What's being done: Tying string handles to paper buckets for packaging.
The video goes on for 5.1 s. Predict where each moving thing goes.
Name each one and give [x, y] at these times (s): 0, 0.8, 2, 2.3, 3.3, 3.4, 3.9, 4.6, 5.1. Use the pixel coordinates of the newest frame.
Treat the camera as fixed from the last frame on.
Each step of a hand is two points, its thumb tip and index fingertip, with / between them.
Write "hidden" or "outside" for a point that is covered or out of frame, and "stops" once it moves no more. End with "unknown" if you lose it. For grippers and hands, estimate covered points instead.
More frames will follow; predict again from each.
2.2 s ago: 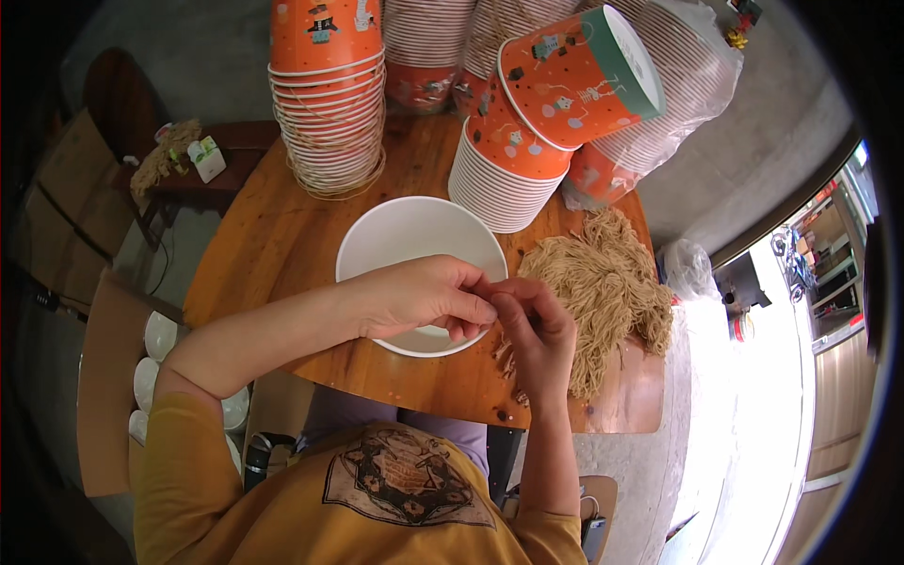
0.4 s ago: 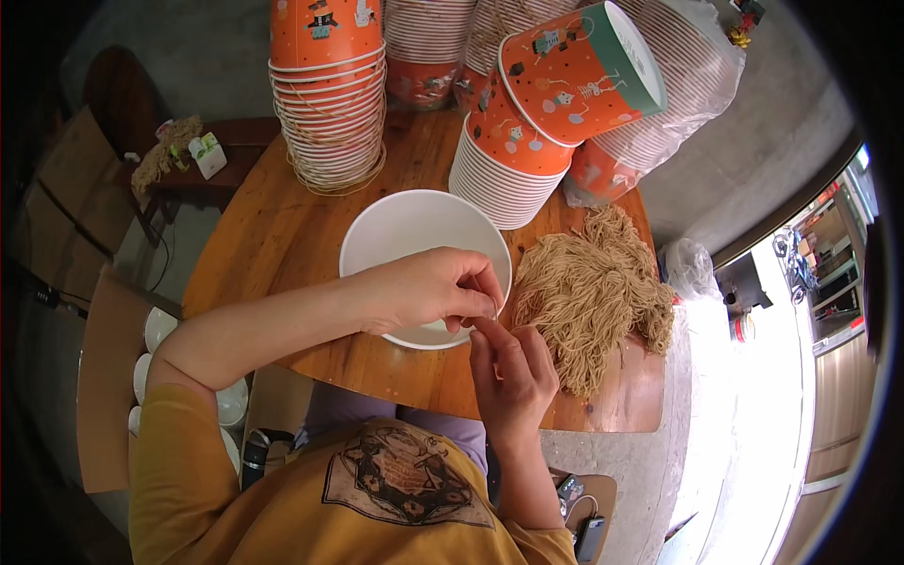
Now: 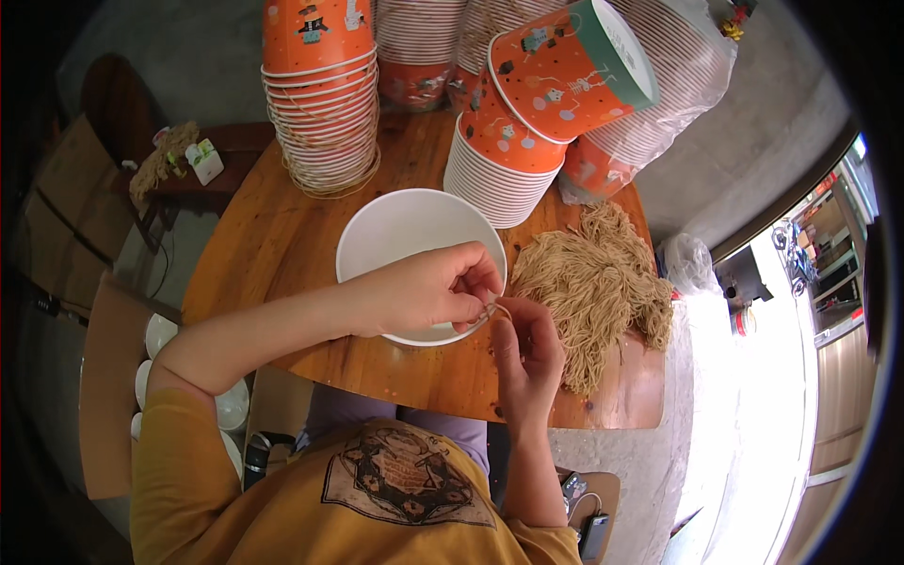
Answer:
orange Halloween paper bucket: [421, 254] [430, 252] [433, 250] [433, 250] [437, 251] stops
left hand: [479, 313]/[491, 300] [477, 314]/[476, 302] [478, 310]/[477, 298] [477, 313]/[480, 299] [500, 319]/[505, 298] [500, 320]/[506, 299] [496, 319]/[505, 298] [484, 311]/[483, 302] [487, 319]/[485, 310]
right hand: [498, 318]/[507, 308] [491, 318]/[500, 314] [490, 327]/[502, 320] [486, 327]/[500, 322] [508, 324]/[520, 318] [507, 325]/[517, 318] [508, 317]/[512, 313] [517, 325]/[524, 321] [507, 326]/[514, 322]

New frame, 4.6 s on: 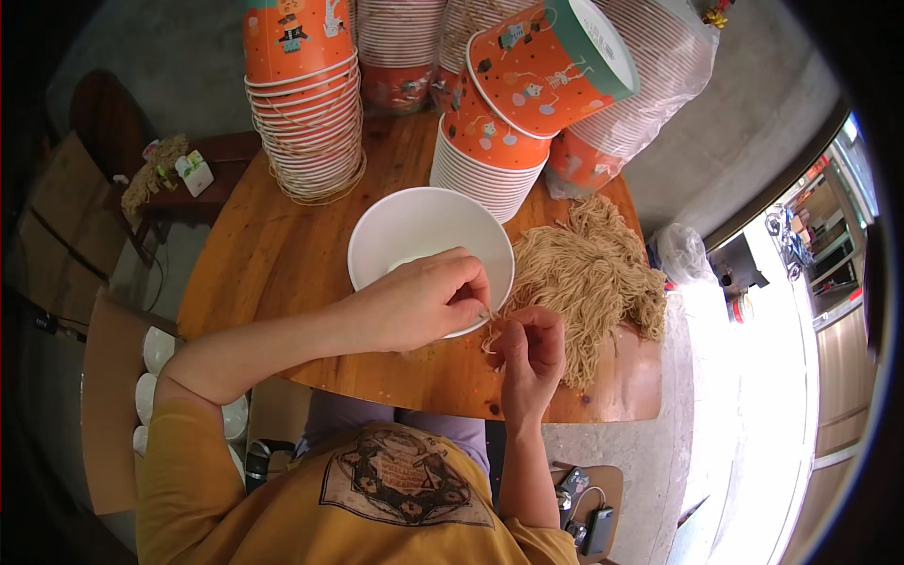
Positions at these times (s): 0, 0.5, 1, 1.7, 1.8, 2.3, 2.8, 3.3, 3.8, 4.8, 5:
left hand: [472, 309]/[472, 301] [476, 317]/[474, 308] [477, 318]/[467, 310] [478, 321]/[471, 309] [476, 316]/[471, 305] [476, 314]/[470, 302] [479, 317]/[472, 304] [465, 303]/[463, 291] [492, 328]/[497, 315] [484, 311]/[481, 297] [459, 327]/[456, 308]
right hand: [507, 322]/[514, 318] [497, 324]/[504, 319] [497, 325]/[506, 316] [501, 321]/[503, 319] [503, 321]/[504, 319] [490, 328]/[507, 311] [489, 326]/[504, 321] [483, 337]/[500, 332] [499, 338]/[518, 324] [506, 341]/[512, 338] [518, 334]/[526, 330]

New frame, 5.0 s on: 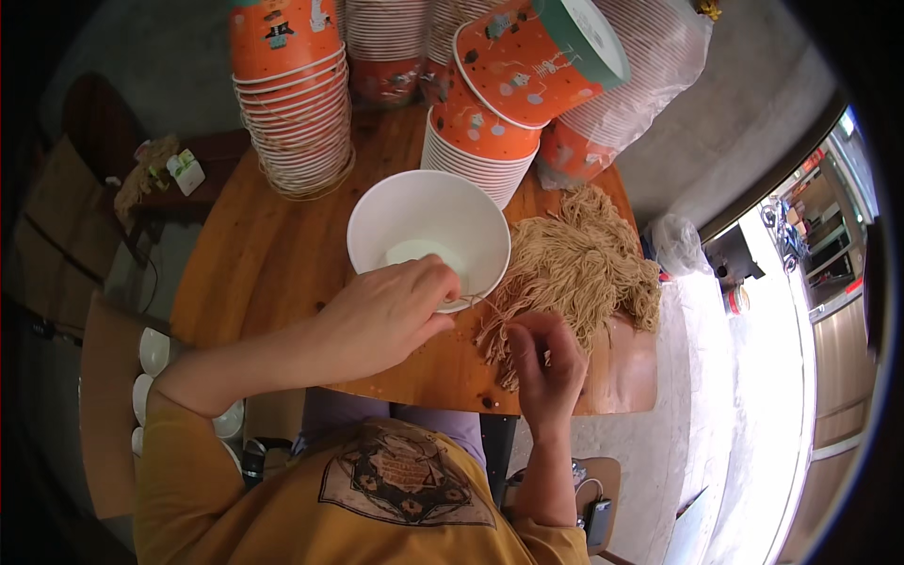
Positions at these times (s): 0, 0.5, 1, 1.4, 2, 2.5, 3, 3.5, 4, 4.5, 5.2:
orange Halloween paper bucket: [428, 240] [418, 251] [430, 259] [424, 258] [419, 260] [412, 250] [390, 253] [375, 256] stops
piece of tan twine: [484, 299] [431, 299] [416, 266] [414, 270] [414, 269] [419, 241] [422, 241] [423, 279] [451, 250] [454, 244] [430, 204]
left hand: [448, 320]/[445, 301] [357, 313]/[376, 307] [396, 287]/[391, 283] [373, 320]/[373, 309] [371, 336]/[378, 320] [317, 249]/[332, 247] [364, 250]/[377, 217] [417, 386]/[431, 331] [403, 385]/[400, 364] [405, 314]/[406, 291] [380, 288]/[395, 273]
right hand: [508, 326]/[516, 322] [469, 284]/[475, 275] [435, 251]/[443, 253] [450, 230]/[462, 239] [440, 238]/[456, 247] [522, 228]/[504, 234] [542, 251]/[518, 252] [535, 282]/[515, 279] [437, 369]/[442, 336] [451, 343]/[457, 343] [406, 335]/[409, 325]

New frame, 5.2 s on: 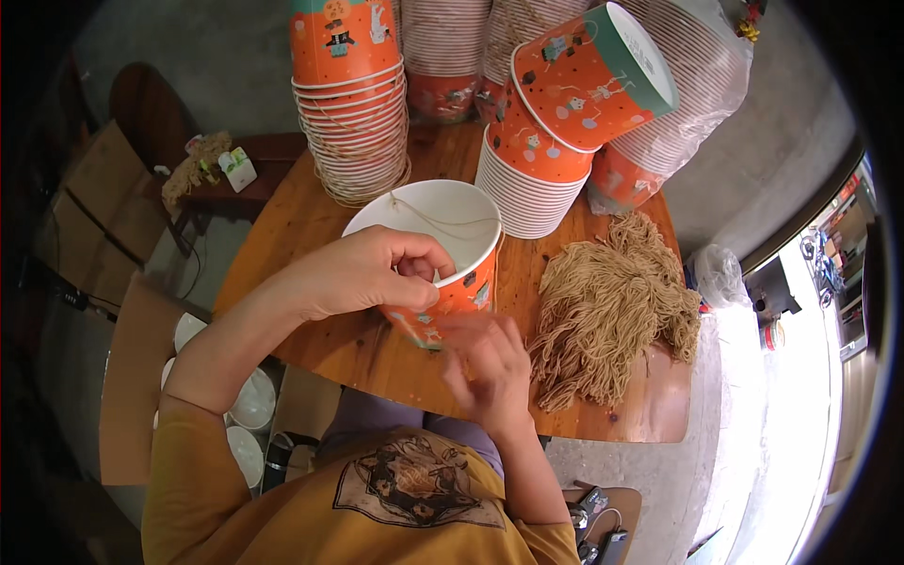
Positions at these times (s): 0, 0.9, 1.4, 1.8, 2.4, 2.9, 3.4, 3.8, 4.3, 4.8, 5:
orange Halloween paper bucket: [428, 261] [429, 261] [429, 262] [419, 263] [445, 263] [447, 270] [462, 272] [459, 271] [461, 272] stops
piece of tan twine: [487, 220] [493, 222] [493, 225] [475, 236] [504, 259] [519, 294] [459, 257] [477, 259] [455, 254] [467, 255] [467, 257]
left hand: [434, 299]/[449, 285] [446, 310]/[458, 286] [450, 316]/[471, 289] [470, 316]/[467, 318] [487, 302]/[494, 285] [504, 305]/[509, 310] [527, 334]/[524, 329] [532, 327]/[524, 334] [525, 321]/[527, 325] [516, 329]/[527, 311] [515, 336]/[527, 316]
right hand: [453, 347]/[458, 338] [480, 310]/[489, 308] [480, 308]/[485, 307] [481, 321]/[491, 313] [495, 311]/[499, 307] [531, 337]/[543, 332] [532, 306]/[540, 305] [536, 334]/[547, 330] [504, 348]/[516, 344] [525, 339]/[537, 330] [527, 337]/[539, 332]

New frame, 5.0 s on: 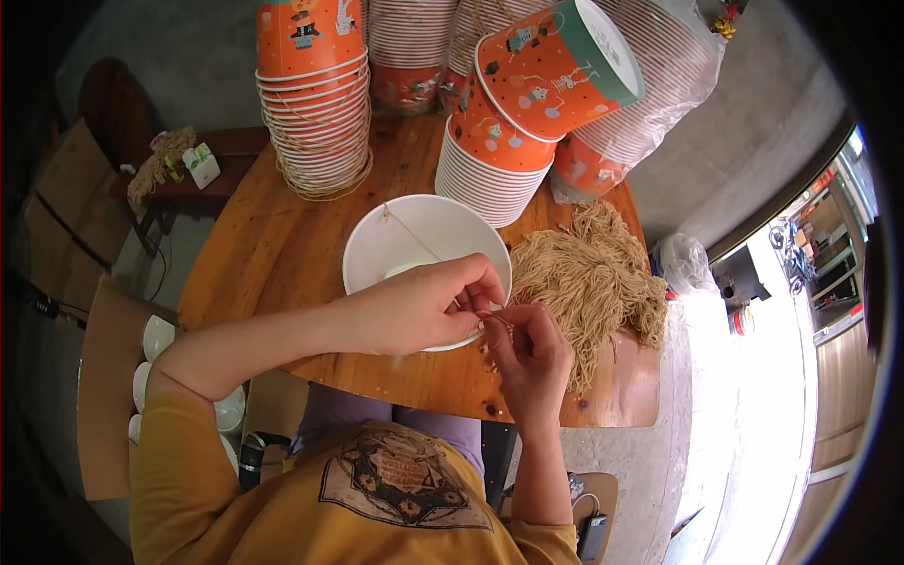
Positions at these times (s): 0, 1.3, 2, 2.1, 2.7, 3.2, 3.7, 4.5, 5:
orange Halloween paper bucket: [427, 263] [426, 263] [428, 261] [430, 261] [434, 261] [432, 259] [434, 259] [428, 259] [459, 273]
piece of tan twine: [427, 247] [432, 246] [438, 251] [438, 250] [444, 248] [442, 249] [446, 250] [462, 257] [460, 281]
left hand: [477, 325]/[489, 304] [485, 322]/[493, 286] [480, 321]/[495, 275] [481, 324]/[497, 278] [478, 320]/[478, 311] [480, 320]/[476, 312] [474, 321]/[472, 313] [450, 331]/[444, 309] [419, 327]/[423, 314]
right hand: [489, 325]/[501, 320] [495, 323]/[508, 321] [498, 329]/[505, 321] [497, 330]/[503, 323] [503, 332]/[510, 331] [488, 335]/[505, 323] [487, 351]/[496, 346] [501, 357]/[507, 347] [465, 295]/[468, 291]

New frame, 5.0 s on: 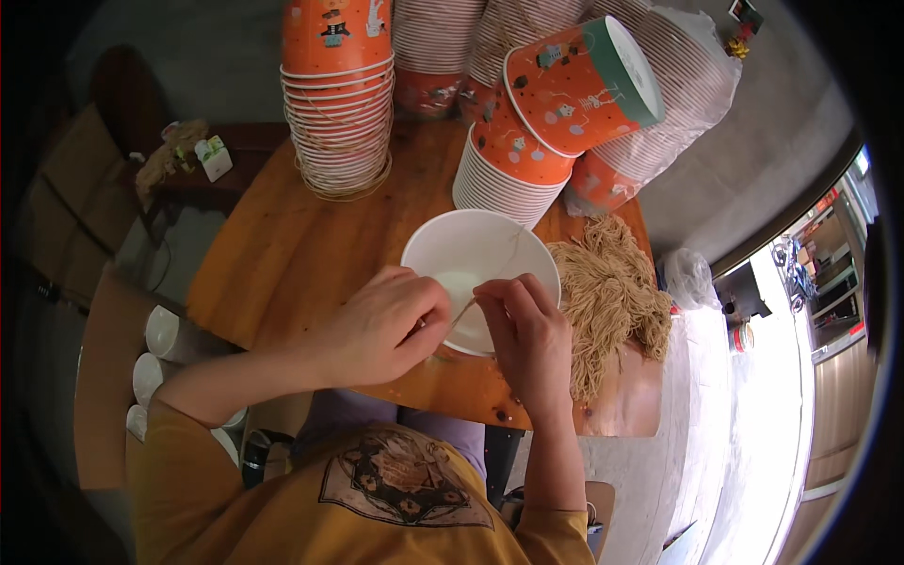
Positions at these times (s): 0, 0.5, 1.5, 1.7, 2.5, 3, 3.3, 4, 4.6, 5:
orange Halloween paper bucket: [479, 280] [475, 278] outside outside [338, 25] stops
orange Halloween paper bucket: [582, 86] [582, 86] [582, 86] [582, 86] [585, 76] [553, 194] [427, 237] [423, 241] stops
piece of tan twine: [480, 288] [485, 279] [345, 26] [338, 30] hidden hidden hidden hidden hidden hidden
piece of tan twine: hidden hidden hidden hidden hidden hidden hidden [543, 304] [535, 320] [524, 330]
left hand: [438, 332]/[443, 319] [447, 348]/[443, 339] [120, 235]/[118, 203] [181, 247]/[180, 224] [357, 257]/[362, 247] [472, 260]/[475, 203] [431, 300]/[440, 288] [433, 311]/[452, 287] [495, 355]/[503, 323] [496, 348]/[495, 336]
right hand: [484, 301]/[487, 298] [498, 292]/[498, 289] outside/[378, 6] outside/[385, 6] [632, 67]/[644, 62] [584, 295]/[601, 290] [548, 320]/[550, 305] [549, 313]/[551, 308] [561, 315]/[559, 307] [558, 318]/[556, 311]

